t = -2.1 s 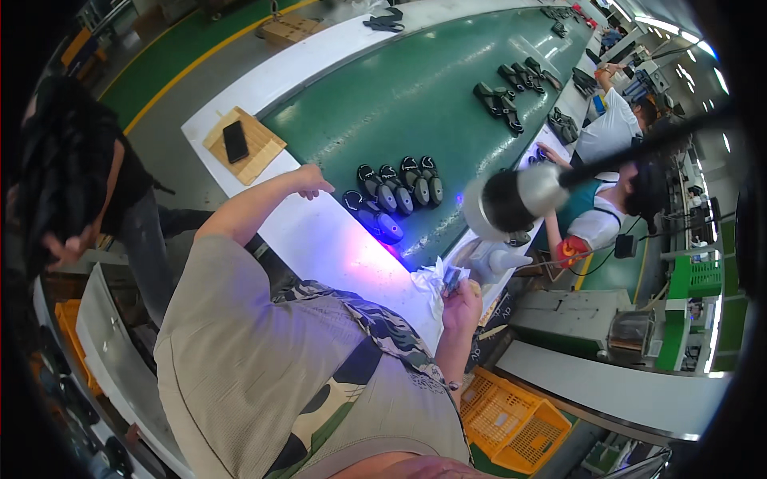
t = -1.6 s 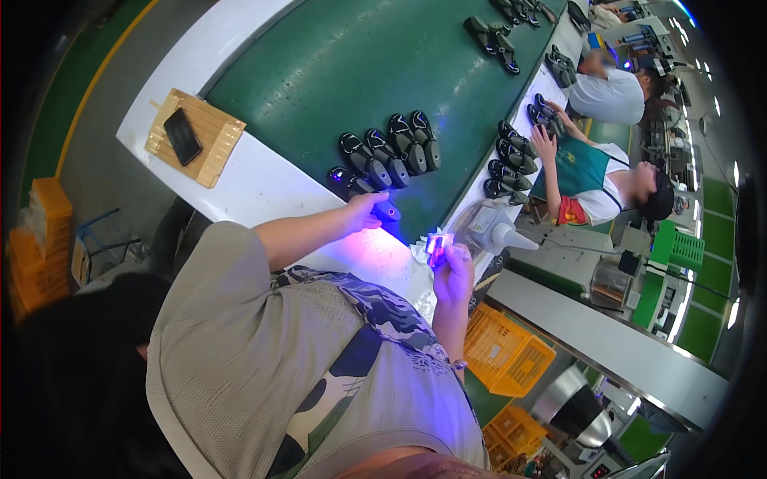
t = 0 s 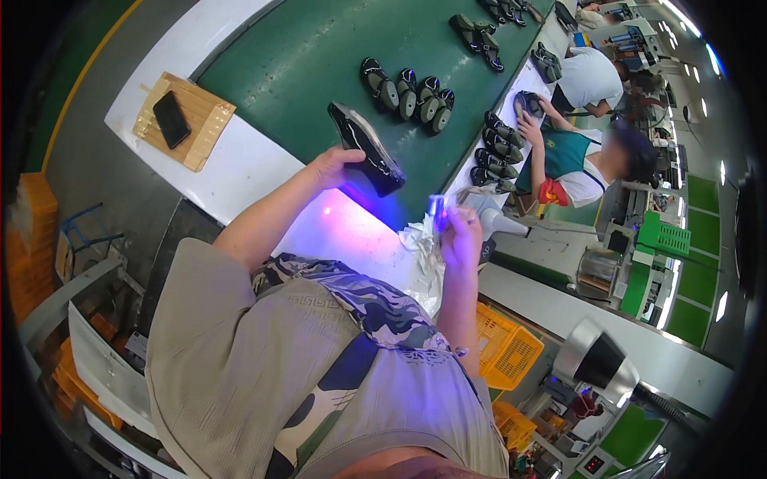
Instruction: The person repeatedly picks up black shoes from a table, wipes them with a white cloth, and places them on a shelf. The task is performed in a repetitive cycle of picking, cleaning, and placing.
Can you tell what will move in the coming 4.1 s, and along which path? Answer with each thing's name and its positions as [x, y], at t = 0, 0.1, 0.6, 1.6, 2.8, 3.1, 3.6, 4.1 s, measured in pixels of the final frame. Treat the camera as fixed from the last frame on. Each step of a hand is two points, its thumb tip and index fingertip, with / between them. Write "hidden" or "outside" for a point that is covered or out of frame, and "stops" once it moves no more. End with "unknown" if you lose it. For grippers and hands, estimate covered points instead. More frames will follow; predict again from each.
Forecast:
black glossy shoe: [368, 147] [371, 161] [370, 248] [411, 256] [379, 235] [371, 233] [368, 218] [347, 231]
small brush with white cloth: [440, 211] [440, 199] [433, 210] [463, 249] [426, 262] [439, 247] [443, 216] [437, 213]
left hand: [362, 157]/[376, 145] [372, 172]/[380, 156] [387, 243]/[401, 216] [393, 259]/[415, 229] [378, 223]/[378, 211] [360, 208]/[371, 205] [362, 195]/[368, 188] [337, 206]/[351, 192]
right hand: [450, 209]/[453, 212] [448, 200]/[455, 202] [440, 210]/[450, 208] [470, 252]/[477, 246] [429, 269]/[440, 260] [442, 254]/[450, 248] [453, 217]/[457, 215] [445, 216]/[447, 215]

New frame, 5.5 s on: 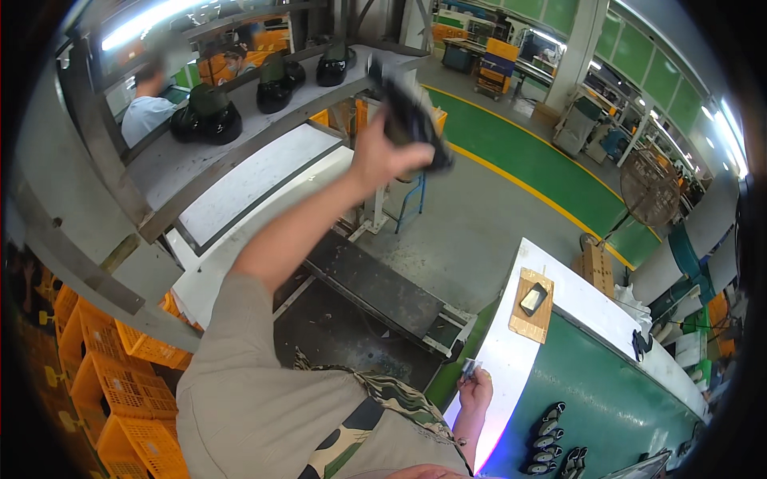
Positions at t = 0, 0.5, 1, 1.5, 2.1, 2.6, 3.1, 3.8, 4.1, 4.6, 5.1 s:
black glossy shoe: [548, 420] [548, 420] [548, 420] [548, 420] [548, 420] [548, 420] [548, 420] [537, 454] [554, 459] [522, 463] [517, 466]
black glossy shoe: [548, 438] [548, 438] [548, 438] [548, 438] [548, 438] [548, 438] [548, 438] [537, 460] [551, 465] stops
black glossy shoe: [545, 454] [545, 454] [545, 454] [545, 454] [545, 454] [546, 448] [585, 448] [576, 440] stops
black glossy shoe: [541, 467] [541, 467] [541, 467] [541, 467] [536, 465] [543, 459] [577, 461] [575, 452] stops
small brush with white cloth: [470, 370] [475, 395] [486, 426] outside outside outside outside outside outside outside outside
left hand: [427, 154]/[406, 109] [397, 25]/[393, 9] unknown
right hand: [479, 368]/[478, 371] [484, 397]/[482, 394] [494, 432]/[487, 437] outside outside outside outside outside outside outside outside

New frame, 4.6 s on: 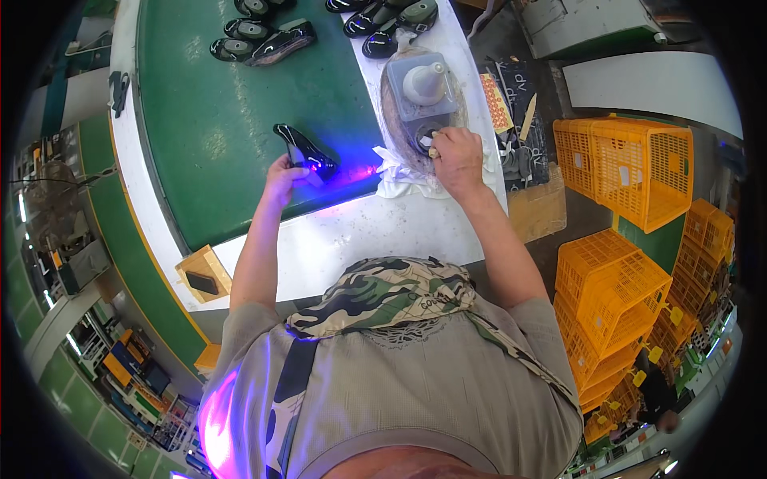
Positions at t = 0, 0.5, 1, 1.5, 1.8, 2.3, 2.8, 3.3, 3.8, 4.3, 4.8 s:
black glossy shoe: [306, 152] [314, 148] [312, 156] [283, 230] [301, 321] [293, 362] [275, 316] [282, 336] [273, 332] [269, 322] [272, 307]
small brush with white cloth: [429, 145] [428, 147] [440, 138] [456, 137] [416, 144] [295, 235] [274, 277] [250, 248] [268, 268] [298, 274] [304, 245]
left hand: [306, 169]/[304, 156] [313, 155]/[315, 155] [315, 148]/[317, 150] [320, 216]/[299, 181] [312, 252]/[287, 249] [302, 282]/[272, 295] [282, 263]/[261, 255] [312, 307]/[295, 265] [291, 306]/[278, 261] [271, 293]/[267, 251] [259, 290]/[257, 250]
right hand: [441, 150]/[437, 144] [436, 156]/[437, 152] [446, 145]/[450, 142] [455, 139]/[466, 138] [413, 147]/[422, 141] [298, 238]/[307, 219] [276, 279]/[279, 262] [260, 249]/[263, 235] [280, 266]/[279, 254] [309, 274]/[308, 262] [313, 246]/[315, 233]

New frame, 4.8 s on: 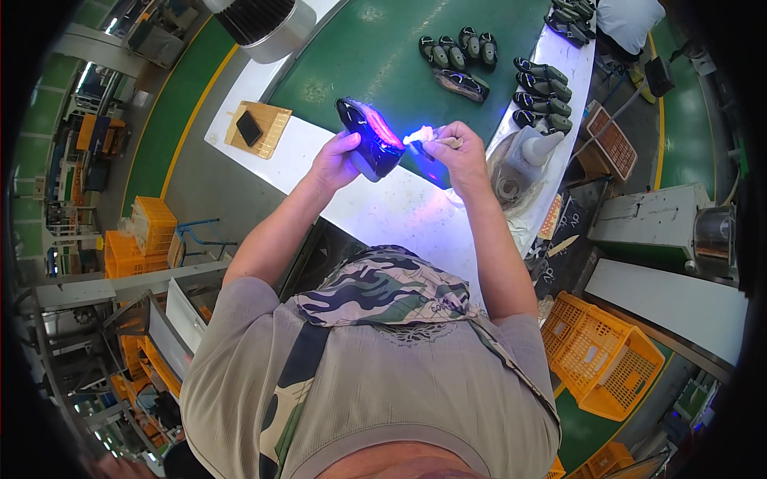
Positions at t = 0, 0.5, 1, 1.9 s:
black glossy shoe: [370, 139] [364, 132] [354, 163] [243, 238]
small brush with white cloth: [424, 139] [423, 146] [473, 177] [343, 176]
left hand: [355, 134]/[373, 122] [377, 152]/[376, 123] [362, 174]/[358, 150] [255, 241]/[239, 234]
right hand: [428, 144]/[437, 140] [424, 149]/[433, 146] [476, 179]/[483, 176] [348, 170]/[350, 168]

